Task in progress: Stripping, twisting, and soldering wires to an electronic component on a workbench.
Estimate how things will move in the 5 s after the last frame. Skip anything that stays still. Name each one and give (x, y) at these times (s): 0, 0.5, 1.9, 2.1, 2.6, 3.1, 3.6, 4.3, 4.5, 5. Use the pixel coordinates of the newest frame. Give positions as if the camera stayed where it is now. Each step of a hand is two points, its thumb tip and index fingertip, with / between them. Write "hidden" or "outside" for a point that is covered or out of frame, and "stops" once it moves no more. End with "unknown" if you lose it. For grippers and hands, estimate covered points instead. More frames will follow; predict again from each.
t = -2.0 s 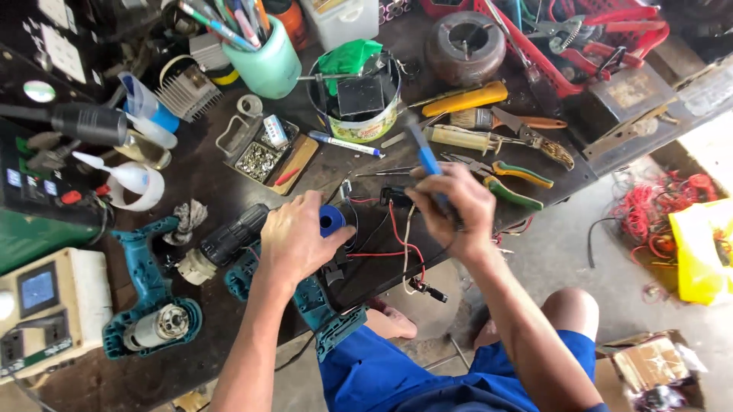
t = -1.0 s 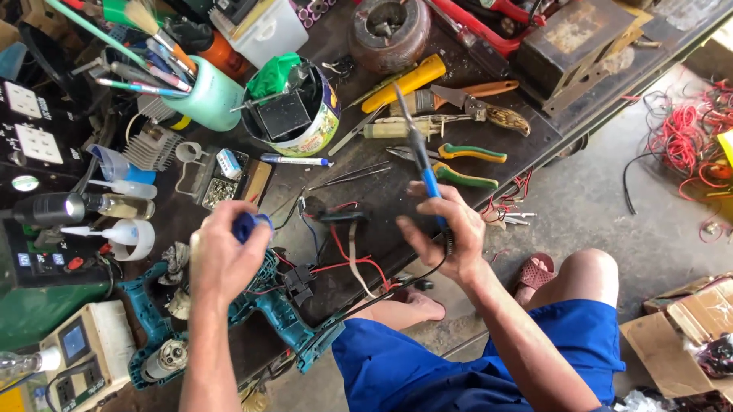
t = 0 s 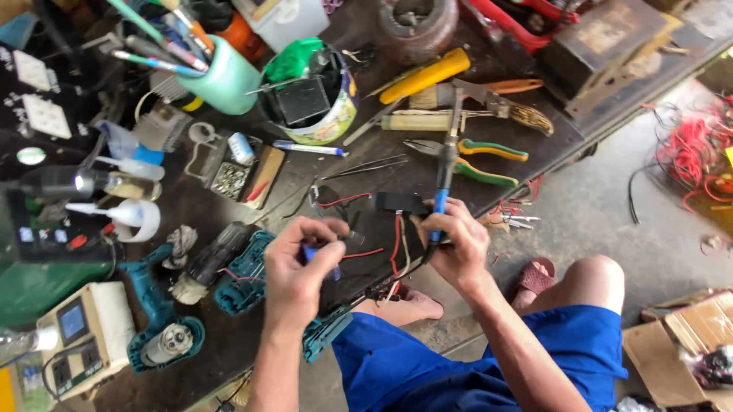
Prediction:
blue-handled soldering iron: (444, 177) (439, 179) (507, 290) (498, 285) (505, 282) (510, 280) (513, 278) (550, 261) (497, 195) (471, 183)
blue spool of solder wire: (320, 256) (344, 226) (378, 221) (384, 220) (398, 217) (405, 215) (402, 223) (397, 225) (397, 225) (384, 239)
black ribbed electronic component with wires: (400, 203) (397, 200) (407, 208) (407, 208) (407, 208) (407, 208) (433, 204) (458, 200) (451, 203) (424, 198)
left hand: (346, 246)/(340, 242) (376, 210)/(381, 209) (406, 216)/(393, 227) (413, 213)/(404, 224) (429, 212)/(427, 221) (439, 205)/(437, 215) (436, 206)/(433, 212) (421, 200)/(421, 208) (422, 198)/(422, 207) (411, 217)/(404, 220)
right hand: (415, 218)/(423, 226) (420, 213)/(425, 218) (511, 308)/(521, 302) (502, 293)/(506, 276) (507, 288)/(509, 273) (510, 285)/(513, 271) (514, 279)/(516, 266) (546, 317)/(547, 292) (482, 217)/(490, 209) (463, 195)/(466, 192)

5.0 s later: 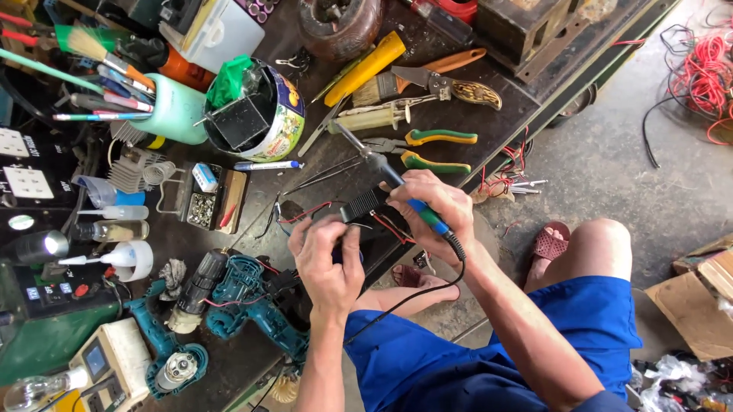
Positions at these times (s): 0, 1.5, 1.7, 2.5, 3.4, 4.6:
blue-handled soldering iron: (399, 185) (399, 186) (400, 183) (467, 257) (454, 245) (442, 254)
blue spool of solder wire: (338, 250) (293, 227) stops
left hand: (357, 225)/(351, 229) (355, 224)/(360, 228) (355, 222)/(359, 226) stops
right hand: (394, 199)/(393, 196) (388, 200)/(394, 194) (387, 195)/(394, 189) (478, 276)/(466, 252) (458, 245)/(450, 236) (445, 266)/(437, 256)

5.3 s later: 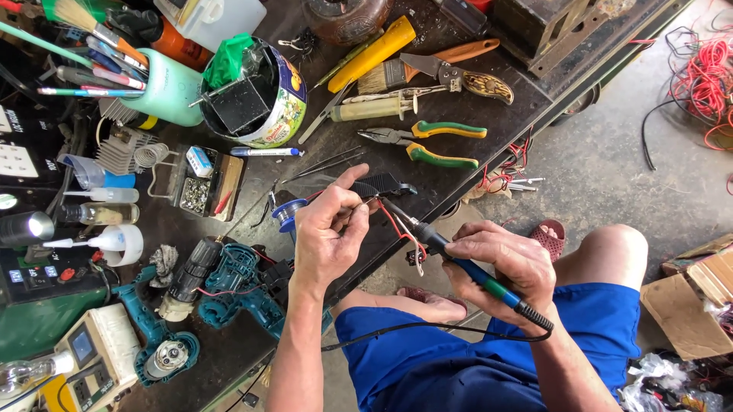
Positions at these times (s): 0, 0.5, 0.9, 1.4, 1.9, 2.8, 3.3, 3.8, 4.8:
blue-handled soldering iron: (451, 252) (450, 253) (451, 255) (470, 220) (481, 199) (442, 259) stops
black ribbed electronic component with wires: (380, 184) (380, 185) (380, 186) (381, 186) (364, 197) (379, 191) stops
left hand: (360, 207)/(362, 214) (360, 208)/(362, 214) (359, 208)/(362, 215) (360, 217)/(349, 231) (334, 226)/(326, 238) (357, 218)/(351, 228) (363, 214)/(357, 222) (365, 214)/(360, 222) (358, 219)/(357, 221)

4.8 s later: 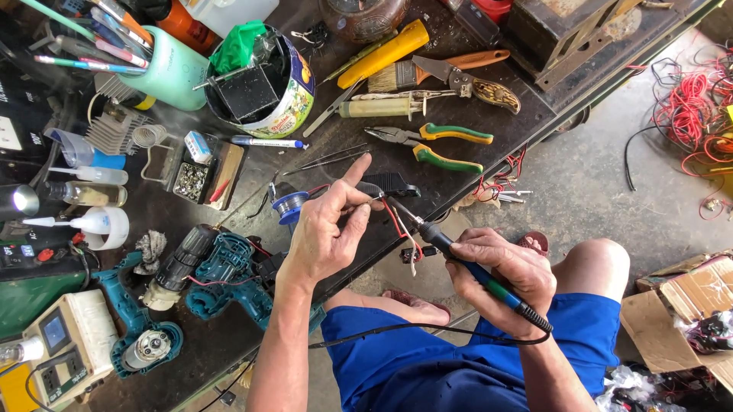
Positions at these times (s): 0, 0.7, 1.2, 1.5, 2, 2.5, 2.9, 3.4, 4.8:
blue-handled soldering iron: (454, 252) (458, 251) (455, 250) (454, 250) (455, 251) (458, 248) (459, 247) (458, 247) (463, 223)
right hand: (450, 260)/(456, 252) (459, 260)/(465, 249) (456, 258)/(460, 247) (455, 259)/(459, 248) (455, 258)/(461, 247) (457, 257)/(465, 244) (461, 251)/(465, 244) (460, 251)/(464, 245) (437, 267)/(449, 249)

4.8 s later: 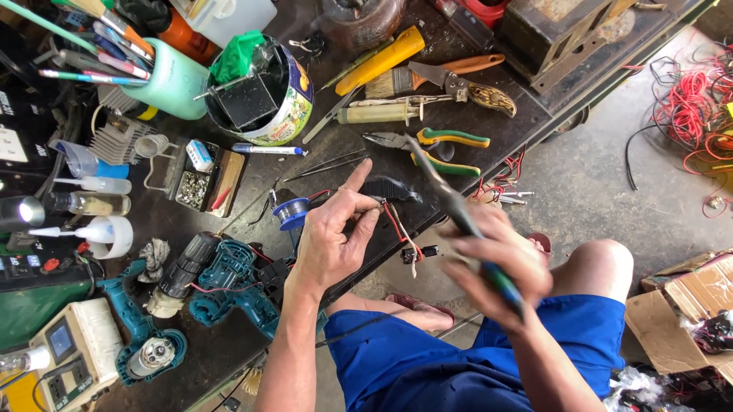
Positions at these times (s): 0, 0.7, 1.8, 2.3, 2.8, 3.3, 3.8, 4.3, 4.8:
blue-handled soldering iron: (464, 223) (416, 182) (467, 256) (462, 252) (461, 253) (463, 254) (464, 254) (462, 253) (496, 251)
left hand: (373, 211)/(381, 211) (370, 210)/(374, 208) (367, 205)/(361, 214) (364, 208)/(365, 216) (365, 208)/(366, 215) (370, 208)/(369, 213) (371, 206)/(373, 211) (371, 207)/(374, 210) (378, 208)/(368, 213)
right hand: (440, 267)/(451, 249) (408, 198)/(404, 201) (470, 264)/(465, 244) (461, 259)/(456, 239) (459, 258)/(454, 238) (460, 258)/(455, 240) (458, 258)/(456, 239) (458, 258)/(456, 240) (516, 272)/(504, 254)

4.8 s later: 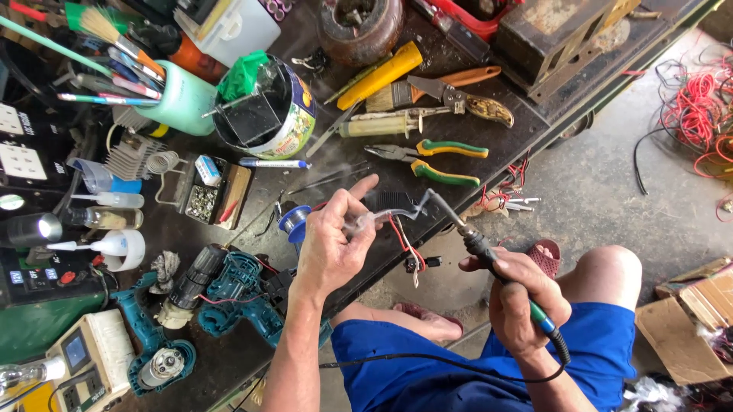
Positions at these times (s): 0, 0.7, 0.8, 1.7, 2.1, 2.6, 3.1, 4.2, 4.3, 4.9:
blue-handled soldering iron: (490, 261) (449, 201) (448, 201) (449, 199) (448, 191) (452, 196) (497, 234) (473, 264) stops
black ribbed electronic component with wires: (391, 203) (394, 203) (394, 203) (389, 205) (391, 209) (389, 207) (404, 202) (411, 198) stops
left hand: (374, 220)/(364, 226) (367, 220)/(367, 225) (367, 220)/(367, 225) (362, 221)/(366, 226) (362, 226)/(368, 229) (366, 222)/(368, 224) (377, 215)/(372, 219) (386, 213)/(384, 212) stops
right hand: (511, 283)/(499, 264) (432, 227)/(447, 211) (426, 221)/(442, 204) (429, 216)/(444, 202) (426, 213)/(443, 202) (425, 218)/(442, 202) (500, 259)/(503, 246) (482, 277)/(477, 256) stops

